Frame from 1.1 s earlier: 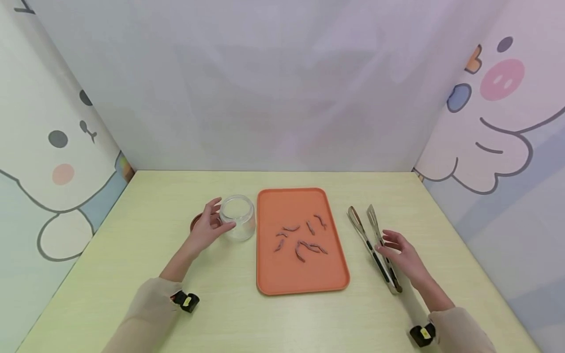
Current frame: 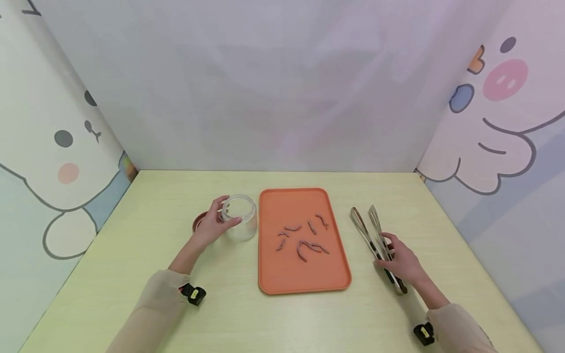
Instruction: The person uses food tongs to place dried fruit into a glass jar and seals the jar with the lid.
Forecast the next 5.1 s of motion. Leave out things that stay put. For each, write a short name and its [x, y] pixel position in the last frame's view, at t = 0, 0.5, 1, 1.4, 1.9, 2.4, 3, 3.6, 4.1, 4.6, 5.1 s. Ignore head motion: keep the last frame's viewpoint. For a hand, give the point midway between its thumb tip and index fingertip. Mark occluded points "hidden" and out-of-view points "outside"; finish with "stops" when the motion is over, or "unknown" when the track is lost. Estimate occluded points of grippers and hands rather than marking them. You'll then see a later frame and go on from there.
metal food tongs: [379, 248] [380, 234] [376, 229] [366, 235] [354, 246] [350, 248] [349, 251] [349, 246] [351, 229] [350, 210] [332, 200]
dried fruit strip: [319, 247] [319, 247] [319, 247] [319, 247] [319, 247] [319, 247] [320, 247] [319, 237] [320, 217] [316, 199] [300, 190]
right hand: [382, 250] [394, 246] [389, 242] [382, 247] [369, 256] [367, 259] [365, 262] [366, 258] [368, 240] [366, 221] [347, 210]

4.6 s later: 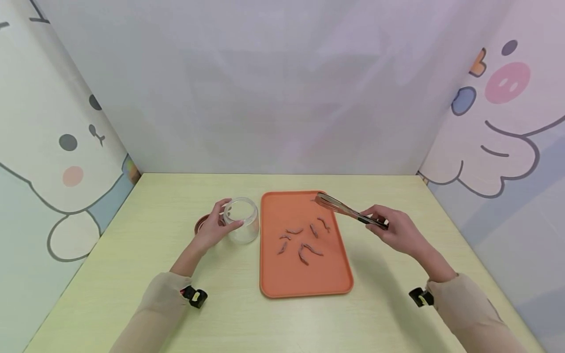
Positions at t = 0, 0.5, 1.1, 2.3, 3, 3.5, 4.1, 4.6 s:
metal food tongs: [351, 213] [334, 203] [307, 205] [272, 207] [300, 202] [330, 211] [338, 226] [336, 239]
dried fruit strip: [318, 202] [301, 193] [275, 199] hidden hidden hidden hidden hidden
right hand: [368, 224] [349, 213] [322, 216] [286, 216] [314, 212] [342, 222] [350, 238] [349, 253]

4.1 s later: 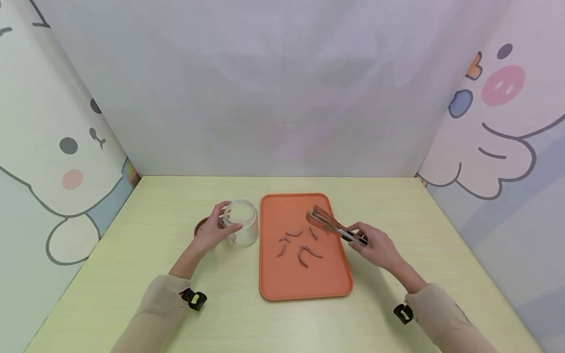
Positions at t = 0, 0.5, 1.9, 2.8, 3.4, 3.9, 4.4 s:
metal food tongs: [337, 227] [336, 241] [338, 244] [337, 223] [325, 213] [311, 215] [292, 218]
short dried fruit strip: [313, 233] [313, 233] [312, 232] [312, 211] [297, 201] [280, 203] [259, 206]
right hand: [350, 240] [348, 254] [350, 257] [351, 236] [338, 226] [325, 229] [305, 230]

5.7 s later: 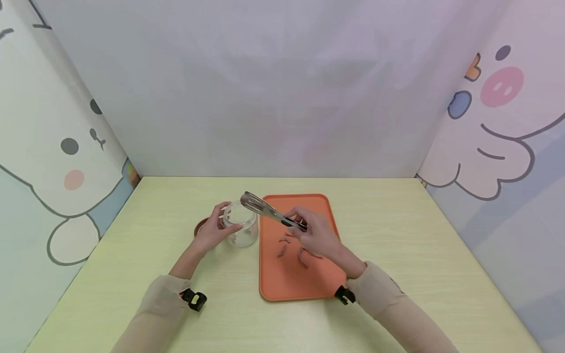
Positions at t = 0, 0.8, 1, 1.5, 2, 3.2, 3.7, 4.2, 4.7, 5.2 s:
metal food tongs: [275, 213] [321, 208] [330, 210] [342, 222] [344, 232] [342, 238] [342, 238] [343, 233] [344, 225] [338, 213]
bent dried fruit strip: [323, 226] [323, 226] [323, 226] [323, 226] [323, 226] [321, 228] [321, 228] [321, 223] [321, 213] [313, 200]
right hand: [287, 226] [332, 221] [341, 224] [353, 234] [354, 244] [353, 251] [354, 251] [355, 247] [356, 237] [351, 226]

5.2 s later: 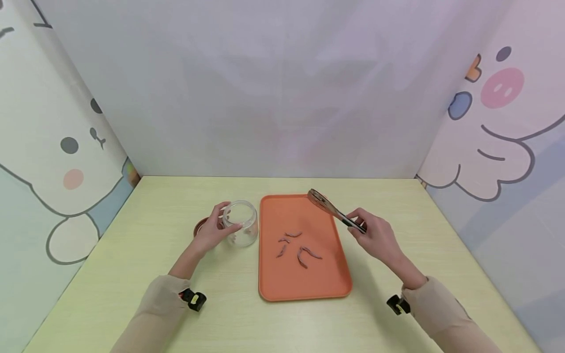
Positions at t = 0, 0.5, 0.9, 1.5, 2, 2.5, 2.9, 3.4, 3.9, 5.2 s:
metal food tongs: [338, 213] [327, 209] [314, 213] [293, 214] [280, 216] [270, 215] [277, 212] [307, 212] [323, 223] [326, 239]
bent dried fruit strip: [313, 200] [298, 195] [285, 201] [263, 203] [249, 206] [239, 206] hidden hidden hidden hidden
right hand: [351, 226] [339, 223] [327, 227] [307, 227] [293, 228] [282, 227] [290, 224] [319, 223] [338, 232] [341, 246]

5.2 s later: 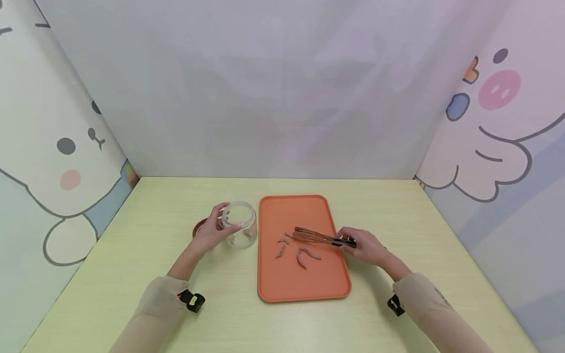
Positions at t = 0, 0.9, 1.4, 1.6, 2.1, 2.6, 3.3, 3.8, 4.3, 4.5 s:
metal food tongs: [325, 239] [328, 239] [332, 228] [331, 224] [321, 214] [301, 215] [276, 220] [275, 218] [294, 217] [303, 217]
curved dried fruit strip: [292, 237] [299, 234] [302, 220] [301, 214] [286, 201] [262, 203] [238, 211] hidden hidden hidden
right hand: [340, 247] [343, 249] [347, 240] [346, 235] [338, 226] [318, 226] [292, 230] [291, 228] [307, 228] [317, 229]

